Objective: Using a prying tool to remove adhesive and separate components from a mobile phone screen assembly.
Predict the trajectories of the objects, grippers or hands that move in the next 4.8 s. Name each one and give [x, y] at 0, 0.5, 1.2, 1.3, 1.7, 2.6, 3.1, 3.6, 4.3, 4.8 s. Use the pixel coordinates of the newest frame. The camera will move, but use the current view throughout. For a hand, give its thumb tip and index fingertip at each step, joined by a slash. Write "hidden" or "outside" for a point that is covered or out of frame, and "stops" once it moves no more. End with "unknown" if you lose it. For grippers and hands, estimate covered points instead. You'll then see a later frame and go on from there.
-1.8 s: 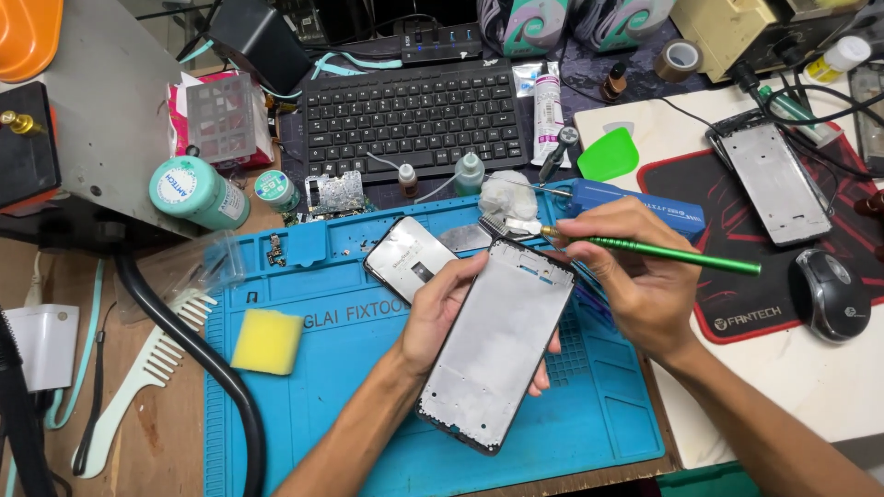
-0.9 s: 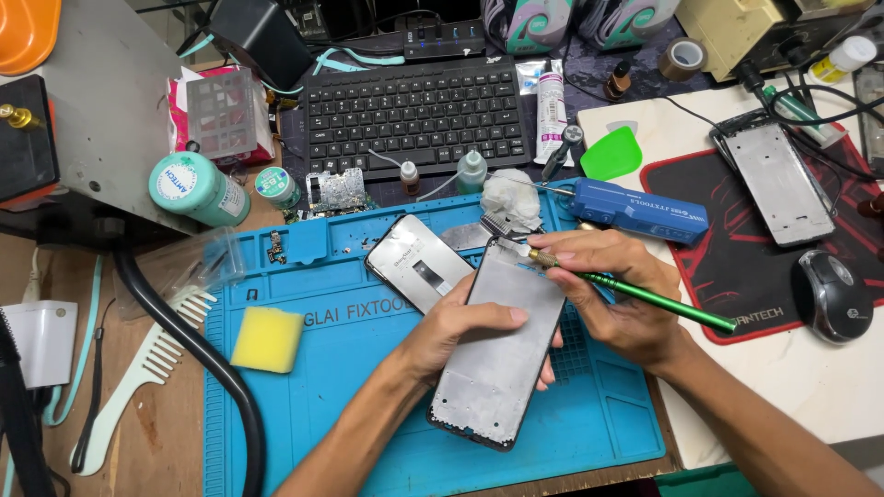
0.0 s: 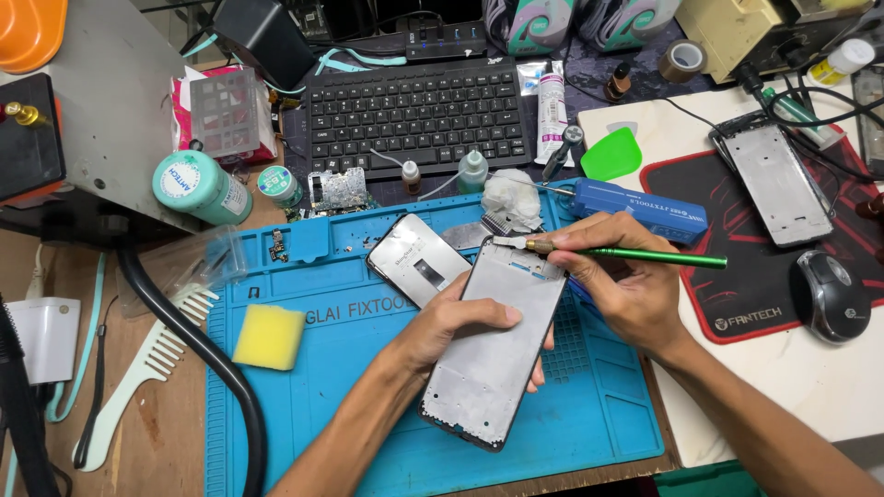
phone frame with silver plate and black rim: [493, 342] [494, 345] [493, 347] [492, 348] [493, 348] [496, 347] [494, 349] [493, 361] [498, 353] [492, 358]
green-handled prying blade tool: [613, 253] [611, 247] [610, 247] [609, 247] [609, 246] [628, 269] [619, 267] [620, 245] [632, 261] [619, 244]
left hand: [533, 319]/[535, 291] [538, 325]/[537, 291] [552, 332]/[549, 297] [542, 332]/[542, 296] [544, 339]/[543, 299] [562, 332]/[560, 289] [560, 334]/[560, 287] [558, 334]/[564, 288] [563, 339]/[571, 293] [556, 338]/[569, 295]

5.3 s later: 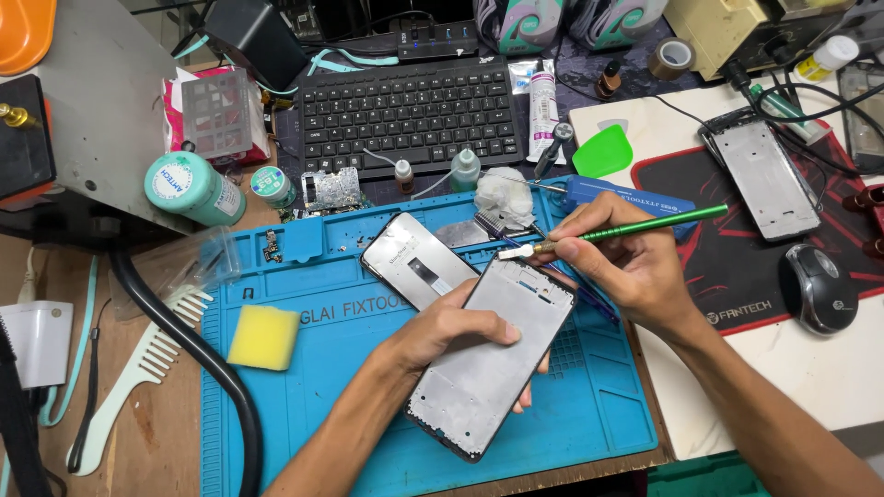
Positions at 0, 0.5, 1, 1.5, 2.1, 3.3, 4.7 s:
phone frame with silver plate and black rim: [492, 359] [484, 358] [483, 362] [483, 360] [482, 368] [481, 364] [397, 276]
green-handled prying blade tool: [615, 232] [609, 234] [605, 229] [615, 234] [607, 231] [593, 275] [583, 303]
left hand: [551, 336]/[567, 293] [546, 334]/[564, 292] [542, 336]/[564, 294] [540, 336]/[565, 297] [540, 340]/[568, 300] [529, 345]/[564, 306] [479, 243]/[492, 207]
right hand: [568, 242]/[563, 236] [561, 246]/[557, 238] [559, 249]/[551, 244] [562, 250]/[557, 245] [560, 254]/[549, 247] [528, 279]/[507, 256] [548, 268]/[545, 259]

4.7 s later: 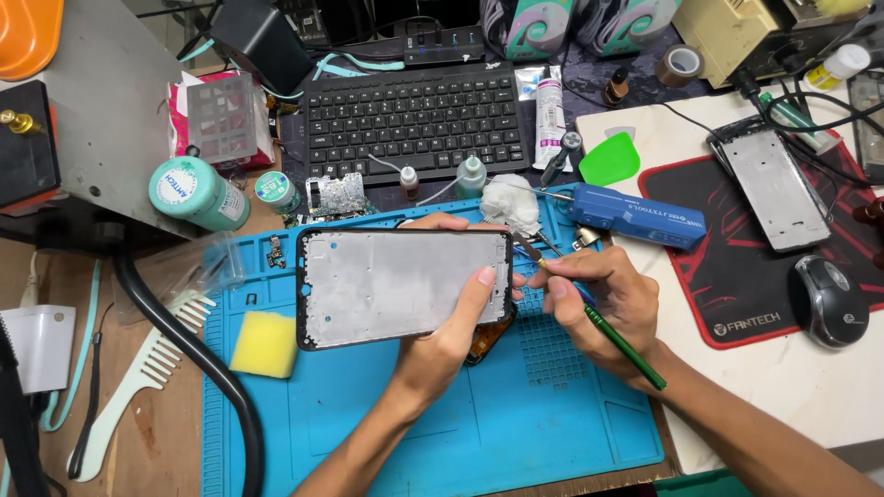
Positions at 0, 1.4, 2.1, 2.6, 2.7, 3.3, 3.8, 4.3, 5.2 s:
phone frame with silver plate and black rim: [405, 287] [407, 238] [390, 244] [392, 243] [393, 242] [404, 243] [407, 254] [413, 262] [391, 251]
green-handled prying blade tool: [591, 313] [563, 324] [565, 331] [564, 332] [566, 332] [571, 333] [576, 301] [578, 305] [565, 339]
left hand: [490, 255]/[502, 218] [470, 252]/[486, 234] [460, 241]/[487, 234] [465, 242]/[481, 236] [465, 241]/[483, 238] [469, 254]/[484, 233] [483, 273]/[495, 232] [488, 275]/[501, 238] [458, 259]/[465, 218]
right hand: [556, 277]/[553, 268] [525, 289]/[518, 289] [513, 297]/[521, 290] [512, 290]/[514, 292] [511, 291]/[512, 293] [513, 295]/[514, 288] [516, 272]/[520, 251] [526, 265]/[528, 262] [520, 303]/[524, 300]

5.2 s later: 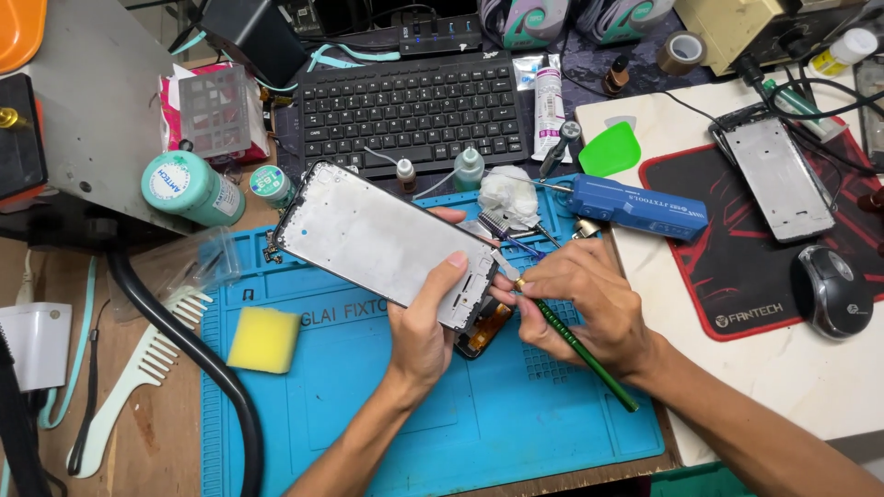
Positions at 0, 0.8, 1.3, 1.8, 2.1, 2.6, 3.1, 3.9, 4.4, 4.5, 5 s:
phone frame with silver plate and black rim: [387, 246] [389, 244] [393, 242] [395, 243] [396, 243] [402, 243] [403, 246] [402, 249] [398, 249] [398, 249] [410, 250]
left hand: [455, 253]/[462, 211] [467, 256]/[472, 221] [461, 242]/[475, 236] [465, 243]/[488, 244] [467, 246]/[485, 245] [475, 243]/[486, 244] [476, 245]/[487, 246] [478, 252]/[492, 244] [470, 251]/[473, 238] stops

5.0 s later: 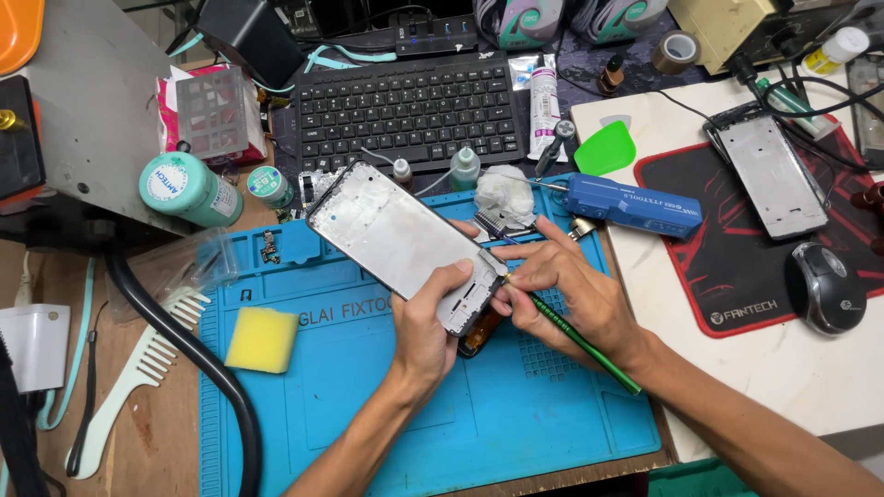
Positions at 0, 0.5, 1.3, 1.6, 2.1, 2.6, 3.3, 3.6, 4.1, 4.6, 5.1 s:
phone frame with silver plate and black rim: [406, 248] [395, 243] [395, 242] [396, 242] [418, 243] [409, 241] [424, 245] [416, 243] [426, 251] [435, 253] [442, 255]
green-handled prying blade tool: [564, 326] [570, 336] [573, 337] [573, 337] [575, 336] [581, 346] [580, 338] [578, 335] [574, 323] [570, 317] [577, 316]
left hand: [463, 245]/[472, 242] [471, 246]/[479, 246] [465, 258]/[480, 233] [465, 262]/[478, 230] [480, 262]/[483, 237] [486, 258]/[489, 256] [496, 265]/[493, 246] [487, 267]/[490, 242] [504, 276]/[502, 246] [516, 286]/[510, 257] [511, 277]/[505, 244]
right hand: [506, 288]/[513, 288] [517, 293]/[523, 302] [518, 298]/[520, 307] [518, 297]/[521, 306] [514, 293]/[519, 301] [525, 302]/[529, 313] [515, 295]/[517, 302] [518, 289]/[521, 298] [519, 276]/[525, 291] [515, 274]/[521, 285] [519, 273]/[526, 284]

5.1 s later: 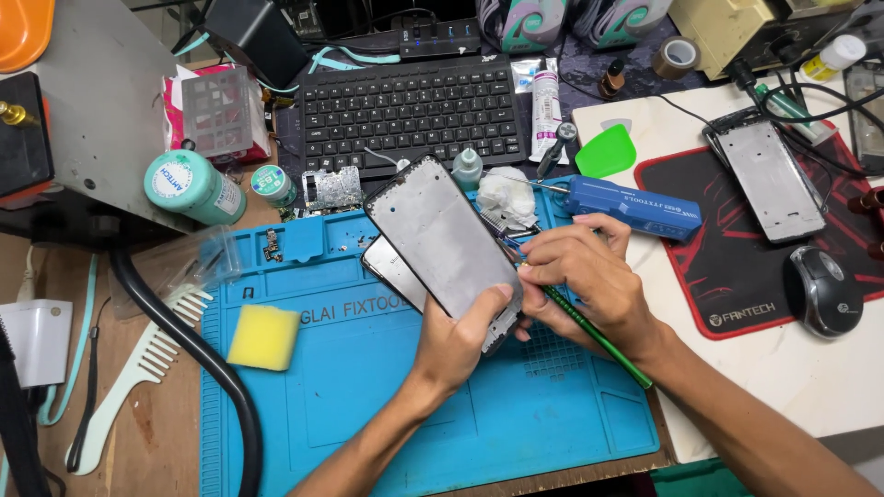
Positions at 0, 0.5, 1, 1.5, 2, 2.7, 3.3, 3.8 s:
phone frame with silver plate and black rim: [445, 255] [438, 229] [409, 245] [417, 250] [422, 255] [434, 262] stops
green-handled prying blade tool: [577, 316] [562, 300] [551, 318] [547, 315] [550, 316] [552, 315] [556, 321] [557, 324]
left hand: [512, 277]/[507, 245] [502, 248]/[485, 209] [449, 228]/[438, 218] [455, 245]/[450, 225] [465, 241]/[451, 232] [481, 255]/[465, 241] [483, 255]/[467, 238] [466, 266]/[470, 234]
right hand: [521, 273]/[527, 284] [520, 269]/[516, 266] [510, 287]/[513, 293] [509, 287]/[514, 296] [512, 288]/[517, 299] [513, 282]/[518, 293] [514, 283]/[521, 295] [514, 293]/[525, 294]

